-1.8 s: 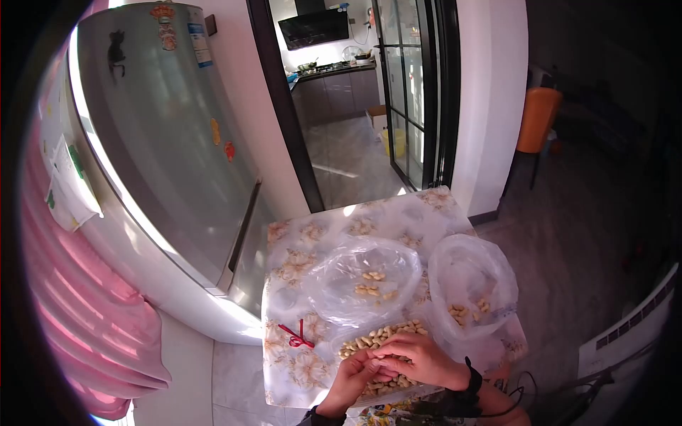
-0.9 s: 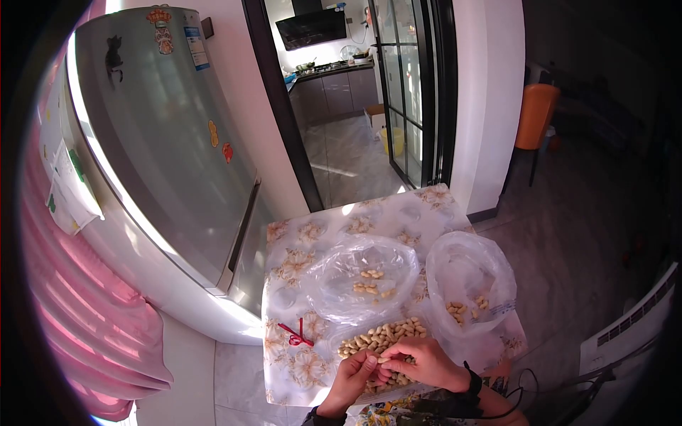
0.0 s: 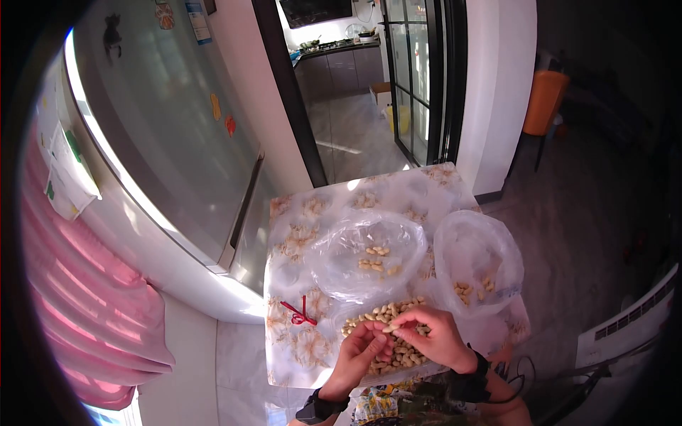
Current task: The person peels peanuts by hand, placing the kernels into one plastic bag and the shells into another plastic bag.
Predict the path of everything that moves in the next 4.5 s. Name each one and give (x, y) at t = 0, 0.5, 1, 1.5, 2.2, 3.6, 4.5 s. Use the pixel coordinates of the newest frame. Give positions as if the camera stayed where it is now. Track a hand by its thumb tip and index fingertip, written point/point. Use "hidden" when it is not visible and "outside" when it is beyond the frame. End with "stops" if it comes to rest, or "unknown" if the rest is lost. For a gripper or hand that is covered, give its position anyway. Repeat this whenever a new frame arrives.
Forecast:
peanut in shell: (390, 328) (395, 321) (397, 287) (394, 271) stops
left hand: (382, 335)/(386, 328) (381, 335)/(386, 331) (387, 346)/(388, 338) (381, 348)/(383, 334) (390, 349)/(391, 334) (378, 337)/(384, 326) (381, 337)/(383, 333)
right hand: (398, 330)/(397, 320) (401, 325)/(402, 315) (401, 291)/(403, 281) (413, 341)/(411, 319) (399, 359)/(396, 341) (386, 339)/(385, 329) (389, 339)/(389, 329)

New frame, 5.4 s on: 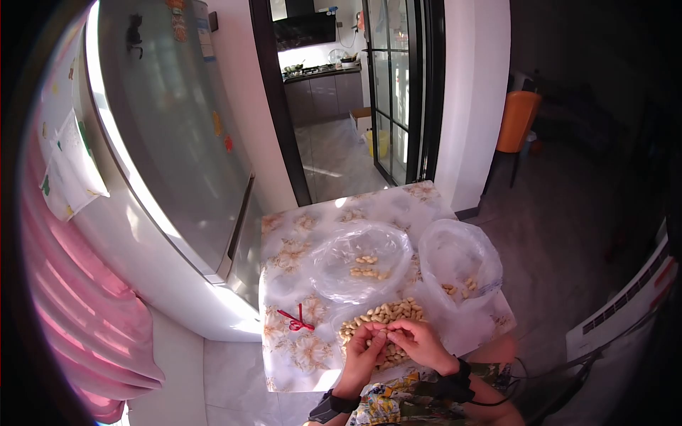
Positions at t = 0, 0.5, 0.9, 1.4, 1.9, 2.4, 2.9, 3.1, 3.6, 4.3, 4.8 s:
peanut in shell: (386, 329) (387, 330) (388, 329) (389, 331) (390, 327) (391, 327) (390, 327) (390, 325) (390, 322) (457, 269) hidden
right hand: (390, 334)/(387, 329) (389, 333)/(387, 324) (396, 332)/(391, 324) (395, 333)/(392, 324) (397, 330)/(396, 320) (397, 330)/(395, 318) (397, 329)/(399, 324) (397, 328)/(399, 322) (398, 326)/(397, 317) (459, 275)/(461, 267) (401, 329)/(396, 321)

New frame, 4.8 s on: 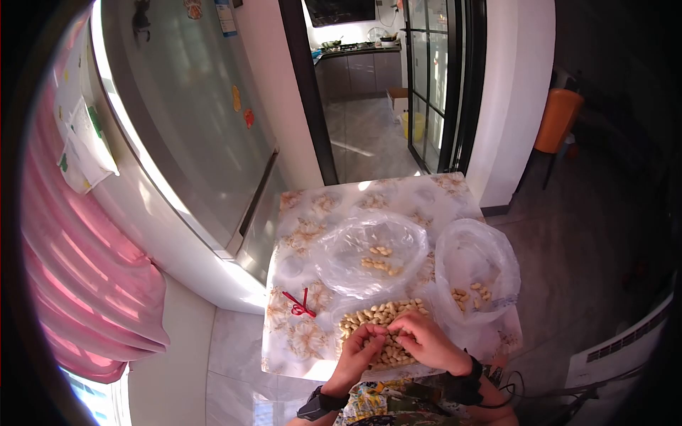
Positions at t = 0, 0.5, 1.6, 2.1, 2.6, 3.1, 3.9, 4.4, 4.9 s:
right hand: (400, 335)/(395, 326) (388, 342)/(392, 327) (390, 339)/(396, 335) (391, 339)/(394, 328) (393, 337)/(393, 326) (392, 335)/(397, 330) (384, 306)/(385, 290) (382, 346)/(383, 335) (386, 342)/(395, 339)

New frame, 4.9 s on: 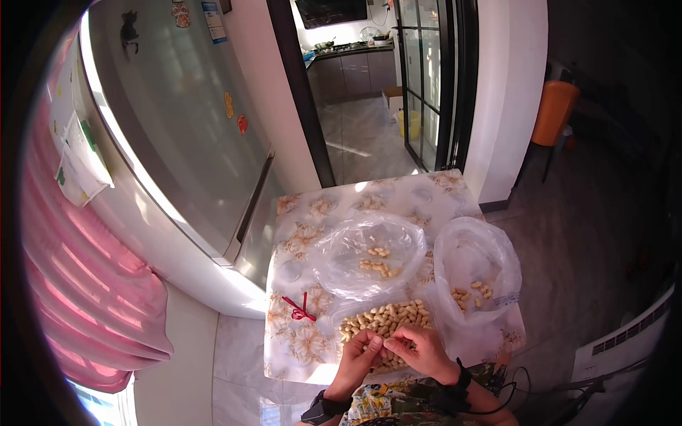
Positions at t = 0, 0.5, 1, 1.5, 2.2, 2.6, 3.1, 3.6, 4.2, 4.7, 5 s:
peanut in shell: (385, 342) (399, 325) (408, 319) (408, 322) (452, 305) hidden hidden hidden hidden hidden hidden
left hand: (379, 337)/(382, 343) (380, 337)/(381, 331) (377, 354)/(381, 331) (378, 347)/(382, 331) (379, 339)/(383, 334) (376, 335)/(382, 334) (375, 334)/(382, 331) (379, 335)/(385, 331) (381, 337)/(387, 333) (390, 344)/(390, 337) (384, 339)/(388, 337)
right hand: (386, 344)/(395, 341) (400, 331)/(404, 321) (408, 325)/(411, 315) (411, 325)/(411, 321) (448, 312)/(457, 301) (437, 319)/(442, 308) (383, 353)/(379, 338) (383, 354)/(385, 345) (392, 341)/(393, 334) stops

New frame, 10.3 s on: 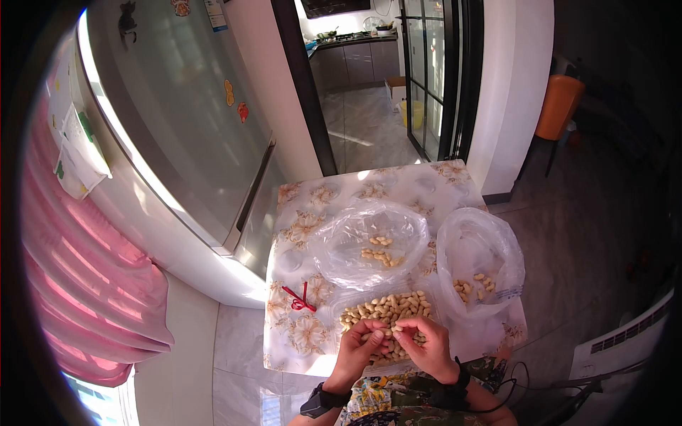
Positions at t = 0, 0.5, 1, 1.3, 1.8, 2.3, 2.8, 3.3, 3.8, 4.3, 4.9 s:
peanut in shell: (396, 329) (397, 328) (388, 335) (390, 335) (481, 278) hidden hidden hidden hidden hidden hidden
right hand: (397, 333)/(401, 323) (397, 333)/(401, 325) (389, 342)/(395, 330) (390, 339)/(395, 331) (480, 284)/(486, 278) (392, 338)/(395, 329) (391, 341)/(396, 333) (392, 342)/(398, 335) (391, 342)/(397, 335) (390, 345)/(396, 343) (392, 340)/(397, 332)

